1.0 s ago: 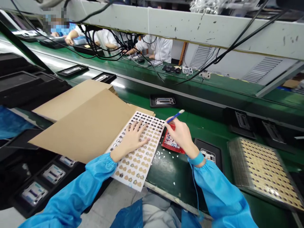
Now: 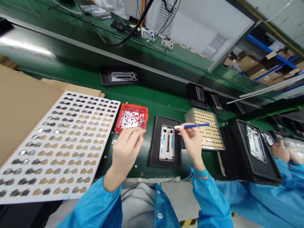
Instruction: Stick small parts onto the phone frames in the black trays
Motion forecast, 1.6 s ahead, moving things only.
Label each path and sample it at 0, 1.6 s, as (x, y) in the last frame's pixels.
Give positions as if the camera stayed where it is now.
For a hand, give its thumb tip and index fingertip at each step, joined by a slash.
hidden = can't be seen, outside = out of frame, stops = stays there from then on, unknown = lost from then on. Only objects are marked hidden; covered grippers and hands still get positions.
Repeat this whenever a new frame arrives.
blue pen-shaped applicator: (192, 126) (173, 129)
right hand: (177, 127)/(179, 128) (174, 131)/(169, 130)

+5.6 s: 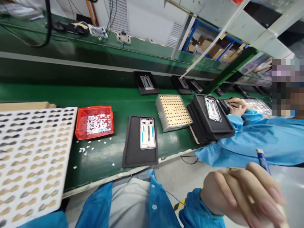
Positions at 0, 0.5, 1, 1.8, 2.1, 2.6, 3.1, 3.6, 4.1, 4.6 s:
blue pen-shaped applicator: hidden (193, 129) (191, 125) (161, 134) (159, 136) (157, 139) (158, 137) (167, 136) (165, 133) (76, 106)

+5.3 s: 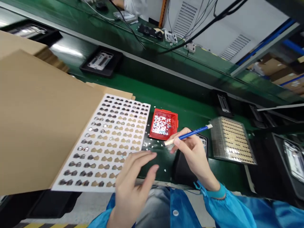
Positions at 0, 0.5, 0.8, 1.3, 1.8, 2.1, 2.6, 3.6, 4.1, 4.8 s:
blue pen-shaped applicator: (189, 134) (228, 169) (236, 148) (216, 136) (211, 138) (209, 138) (211, 195) (207, 116) (258, 138) (275, 181)
black tray with phone frame: (101, 61) (101, 61) (101, 61) (101, 61) (101, 61) (101, 61) (101, 61) hidden hidden (199, 159)
left hand: (151, 161)/(155, 155) (195, 158)/(191, 164) (175, 138)/(174, 141) (173, 134)/(177, 131) (174, 134)/(177, 132) (178, 138)/(182, 137) (184, 165)/(187, 161) unknown
right hand: (174, 138)/(174, 141) (207, 162)/(207, 167) (218, 141)/(217, 144) (205, 137)/(208, 140) (203, 138)/(204, 139) (202, 139)/(202, 139) (202, 195)/(198, 199) (197, 112)/(196, 114) (240, 136)/(238, 138) (257, 173)/(244, 170)

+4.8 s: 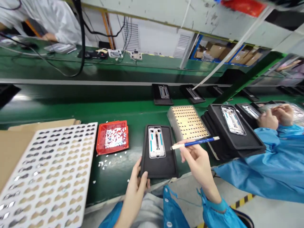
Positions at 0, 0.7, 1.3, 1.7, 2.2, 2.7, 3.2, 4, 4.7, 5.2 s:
blue pen-shaped applicator: (196, 142) (176, 178) (173, 148) (169, 146) (167, 147) (176, 144) (126, 150) (30, 172) (166, 130) (162, 120)
black tray with phone frame: (159, 151) (154, 147) stops
left hand: (146, 169)/(141, 156) (145, 170)/(148, 171) (125, 149)/(130, 149) (114, 143)/(112, 149) (156, 166)/(157, 160) (161, 167)/(160, 155) unknown
right hand: (180, 143)/(179, 144) (157, 171)/(156, 170) (157, 152)/(161, 154) (160, 152)/(161, 153) (159, 152)/(160, 152) (162, 145)/(162, 147) (106, 164)/(102, 162) outside/(7, 198) (150, 136)/(157, 134) (157, 125)/(156, 123)

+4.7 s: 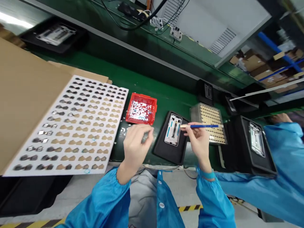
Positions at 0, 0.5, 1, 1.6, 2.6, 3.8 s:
blue pen-shaped applicator: (201, 126) (189, 114) (187, 113) (193, 140) (223, 117) (218, 145)
black tray with phone frame: (172, 137) (172, 137) (172, 137) (177, 133) (205, 86) (205, 86)
left hand: (150, 129)/(154, 131) (148, 113)/(148, 115) (156, 129)/(162, 128) (164, 152)/(170, 153) (168, 149)/(172, 149) (198, 142)/(191, 144)
right hand: (184, 126)/(186, 126) (182, 117)/(181, 115) (182, 117)/(180, 115) (182, 142)/(181, 141) (210, 118)/(210, 118) (210, 144)/(200, 141)

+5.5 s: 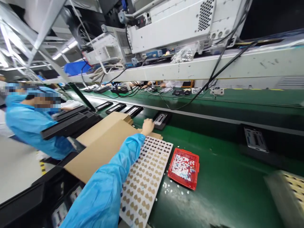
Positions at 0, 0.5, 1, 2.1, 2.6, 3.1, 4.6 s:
black tray with phone frame: (161, 119) (170, 145) (199, 220) outside stops

